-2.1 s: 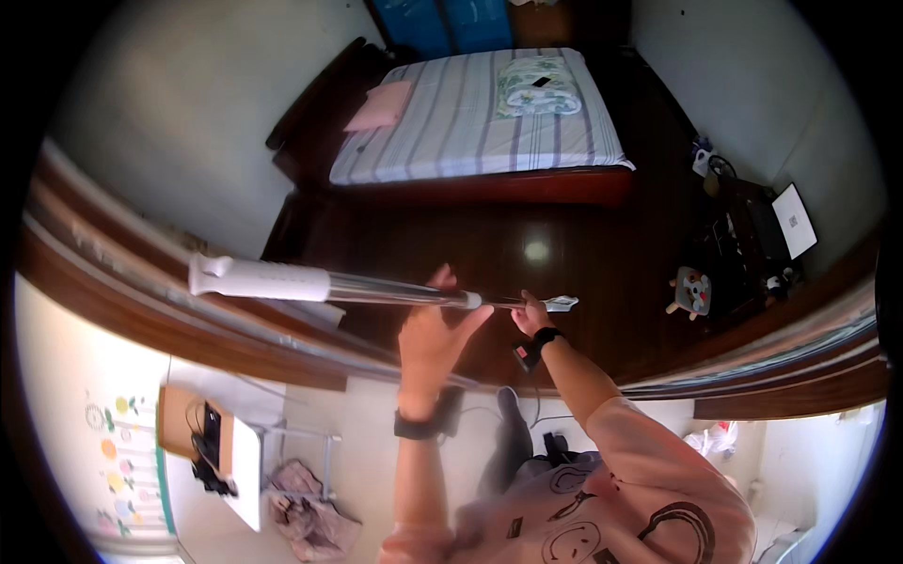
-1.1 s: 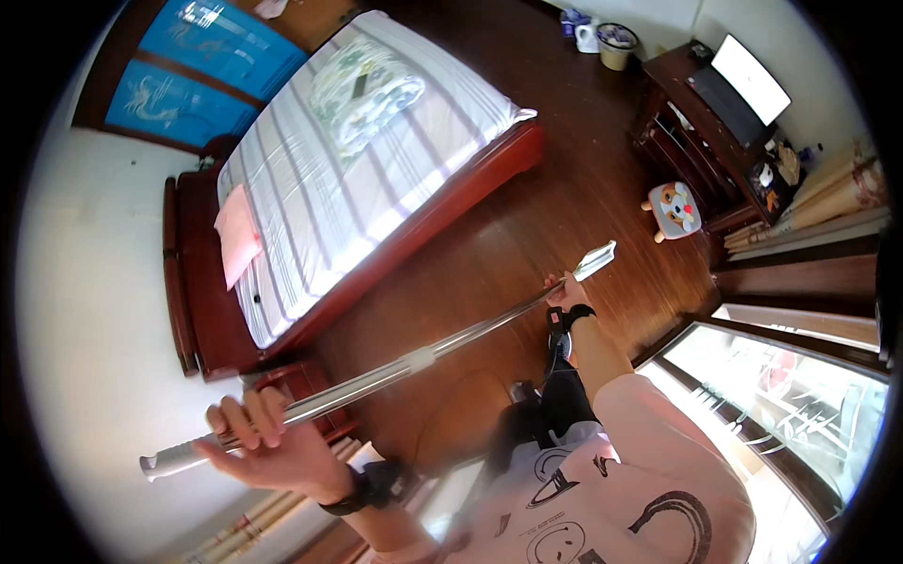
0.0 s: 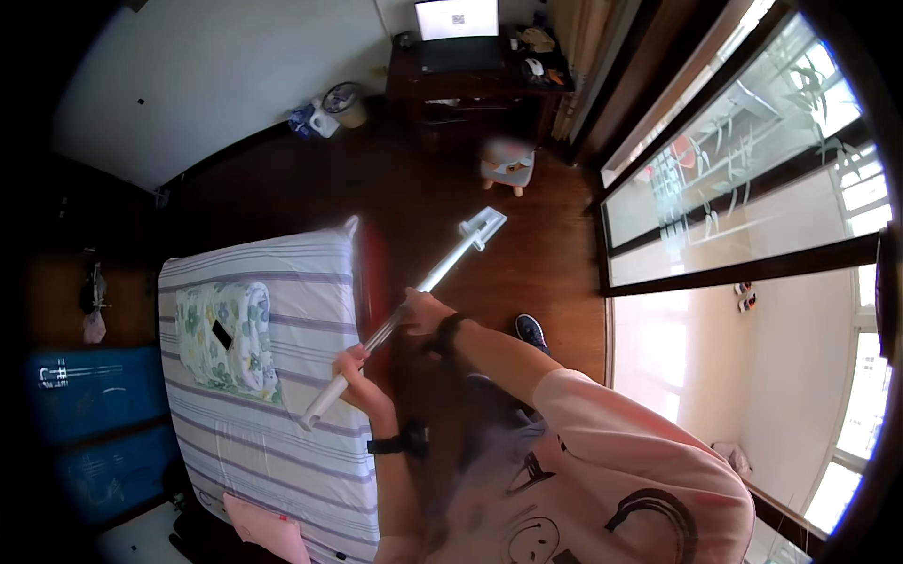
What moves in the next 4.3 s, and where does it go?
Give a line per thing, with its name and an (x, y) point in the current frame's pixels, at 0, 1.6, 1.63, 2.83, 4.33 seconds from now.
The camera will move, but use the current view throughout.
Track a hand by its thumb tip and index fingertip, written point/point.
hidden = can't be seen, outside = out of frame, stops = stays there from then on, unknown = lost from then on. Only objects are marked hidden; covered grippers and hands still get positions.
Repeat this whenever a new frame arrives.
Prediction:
white flat mop with metal pole: (406, 306) (246, 125) (241, 124) (176, 168) (126, 217)
left hand: (340, 356)/(358, 353) (262, 121)/(257, 119) (259, 120)/(254, 117) (182, 169)/(185, 167) (133, 211)/(135, 212)
right hand: (397, 301)/(399, 303) (270, 144)/(258, 150) (265, 141)/(254, 147) (181, 167)/(182, 166) (123, 203)/(124, 202)

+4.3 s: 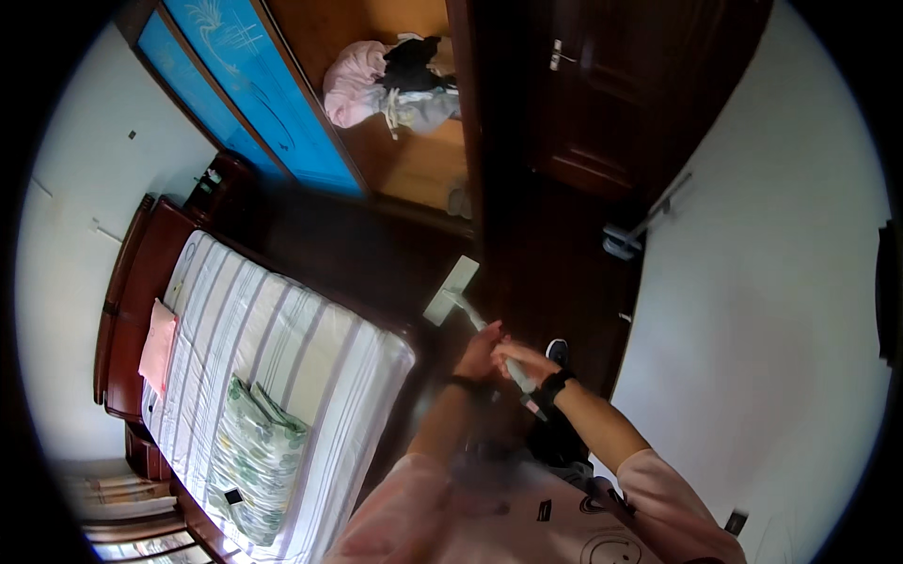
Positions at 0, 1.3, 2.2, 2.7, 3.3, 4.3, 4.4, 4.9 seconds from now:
white flat mop with metal pole: (476, 319) (399, 187) (268, 185) (225, 199) (206, 191) (210, 188) stops
left hand: (495, 328)/(503, 320) (412, 201)/(425, 202) (284, 194)/(284, 196) (234, 208)/(236, 209) (214, 210)/(219, 213) (214, 200)/(218, 201) (218, 197)/(222, 196) (216, 193)/(217, 191)
right hand: (500, 344)/(499, 349) (413, 172)/(415, 175) (269, 180)/(272, 177) (229, 197)/(232, 195) (212, 191)/(215, 188) (220, 180)/(223, 178) stops

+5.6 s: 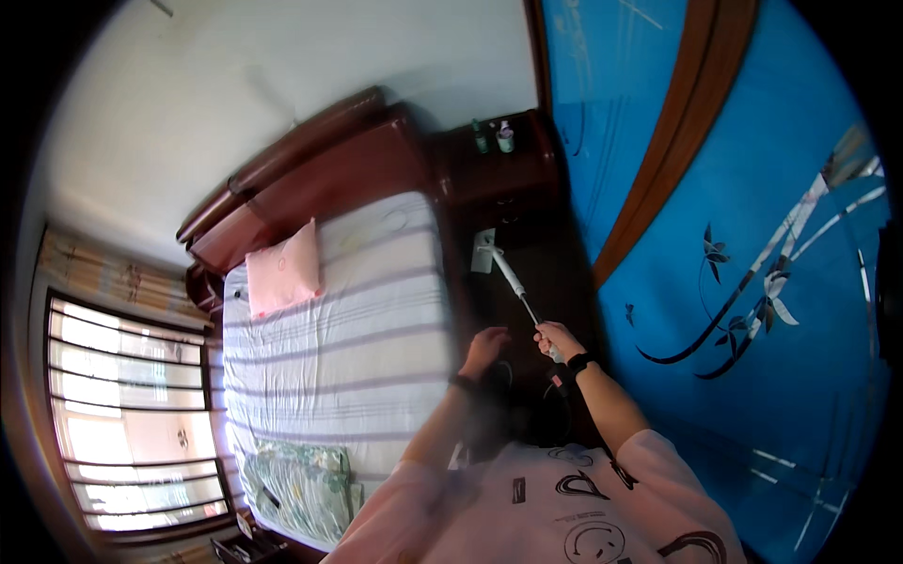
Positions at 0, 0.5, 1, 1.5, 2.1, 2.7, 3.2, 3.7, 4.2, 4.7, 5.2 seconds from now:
white flat mop with metal pole: (519, 292) (509, 293) (498, 294) (515, 310) (506, 295) (508, 295) (528, 323) (515, 289) (554, 337) (531, 302) (561, 342)
left hand: (503, 337)/(505, 331) (531, 318)/(539, 331) (518, 334)/(520, 335) (534, 334)/(541, 342) (519, 326)/(521, 333) (517, 328)/(521, 332) (538, 362)/(536, 370) (519, 324)/(521, 331) (564, 387)/(565, 391) (530, 348)/(531, 348) (569, 367)/(569, 375)
right hand: (539, 329)/(543, 332) (533, 338)/(531, 336) (508, 349)/(507, 340) (541, 366)/(536, 361) (519, 345)/(515, 341) (511, 346)/(508, 342) (545, 382)/(540, 375) (514, 343)/(512, 337) (578, 410)/(571, 400) (532, 359)/(528, 358) (581, 403)/(574, 402)

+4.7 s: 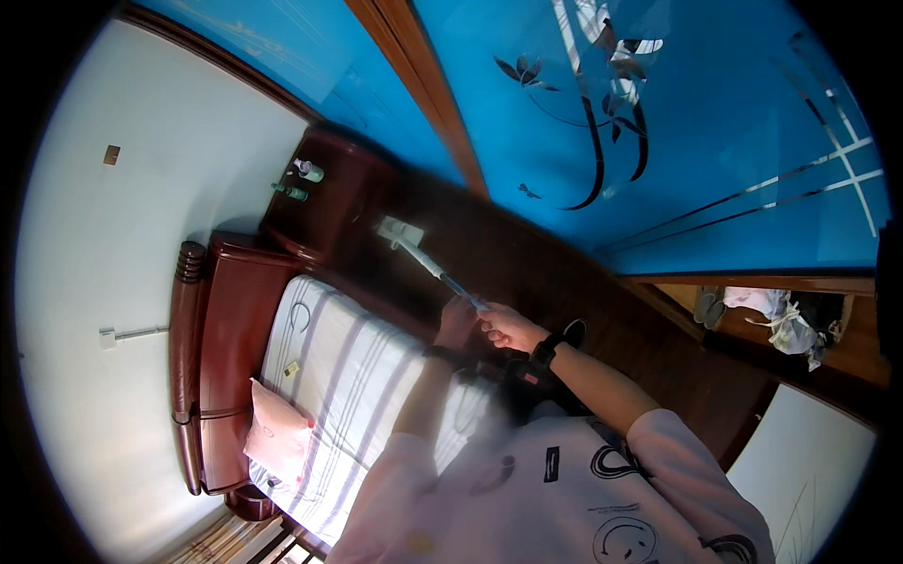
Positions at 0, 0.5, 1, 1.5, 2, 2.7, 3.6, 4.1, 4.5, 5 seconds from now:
white flat mop with metal pole: (437, 272) (493, 276) (505, 263) (440, 240) (437, 233) (463, 234) (450, 224) (487, 235) (445, 232) (444, 230)
left hand: (478, 304)/(479, 303) (524, 284)/(531, 289) (556, 270)/(558, 275) (494, 265)/(492, 268) (487, 248)/(490, 253) (514, 248)/(521, 255) (493, 260)/(494, 257) (542, 254)/(546, 260) (498, 265)/(498, 263) (493, 262)/(491, 261)
right hand: (485, 314)/(481, 316) (558, 307)/(552, 311) (571, 286)/(574, 287) (494, 270)/(486, 269) (493, 262)/(485, 261) (530, 267)/(527, 260) (499, 257)/(494, 255) (562, 270)/(556, 264) (504, 269)/(497, 264) (499, 266)/(492, 265)

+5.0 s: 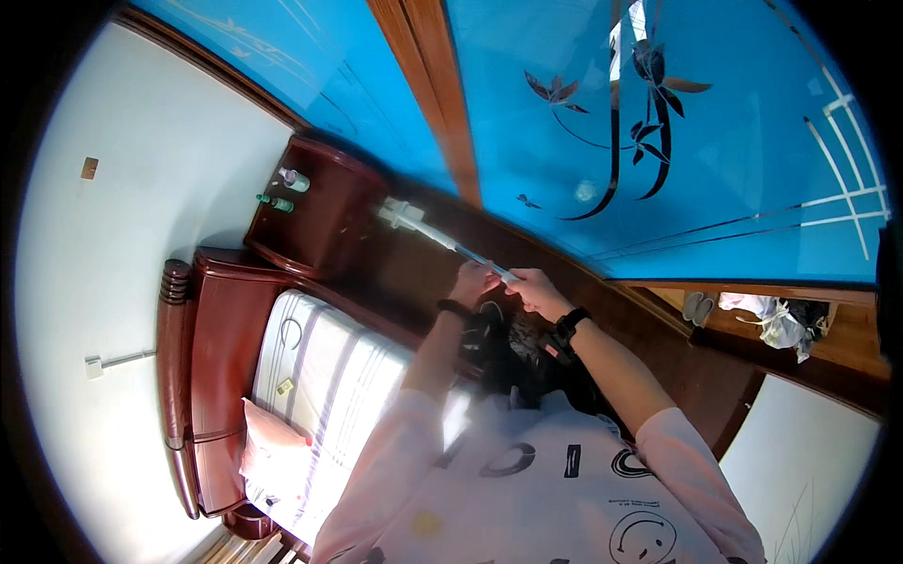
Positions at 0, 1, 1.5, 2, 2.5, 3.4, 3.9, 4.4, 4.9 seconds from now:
white flat mop with metal pole: (451, 244) (545, 282) (523, 271) (600, 308) (571, 295) (601, 303) (551, 290) (528, 282) (624, 308)
left hand: (500, 274)/(497, 273) (587, 306)/(585, 308) (564, 290)/(568, 295) (634, 313)/(639, 319) (608, 306)/(612, 308) (647, 324)/(648, 323) (591, 305)/(581, 299) (568, 299)/(565, 299) (661, 315)/(665, 321)
right hand: (512, 281)/(504, 280) (604, 334)/(597, 319) (588, 314)/(579, 309) (667, 347)/(655, 337) (638, 337)/(626, 324) (675, 354)/(664, 341) (615, 347)/(601, 329) (587, 333)/(573, 316) (692, 349)/(679, 333)

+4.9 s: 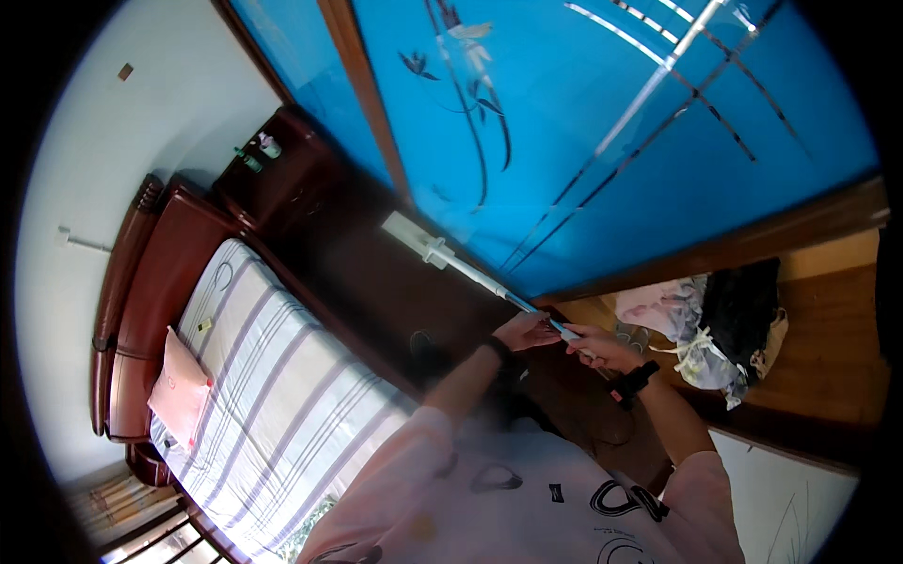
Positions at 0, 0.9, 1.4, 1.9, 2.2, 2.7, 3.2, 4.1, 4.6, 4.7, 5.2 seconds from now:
white flat mop with metal pole: (498, 289) (418, 259) (374, 261) (443, 314) (456, 341) (396, 322) (349, 299) (394, 312) (499, 339) (509, 341) (468, 317)
left hand: (546, 310)/(551, 319) (461, 275)/(472, 282) (408, 281)/(412, 287) (484, 327)/(491, 336) (496, 342)/(501, 351) (432, 325)/(443, 333) (389, 305)/(395, 318) (431, 318)/(439, 330) (528, 350)/(532, 361) (534, 352)/(538, 365) (492, 333)/(494, 351)
right hand: (566, 340)/(557, 325) (478, 306)/(473, 287) (406, 311)/(398, 300) (508, 370)/(495, 349) (526, 379)/(521, 372) (455, 358)/(446, 348) (395, 327)/(387, 325) (446, 350)/(447, 352) (553, 394)/(551, 391) (561, 392)/(558, 390) (505, 372)/(499, 370)

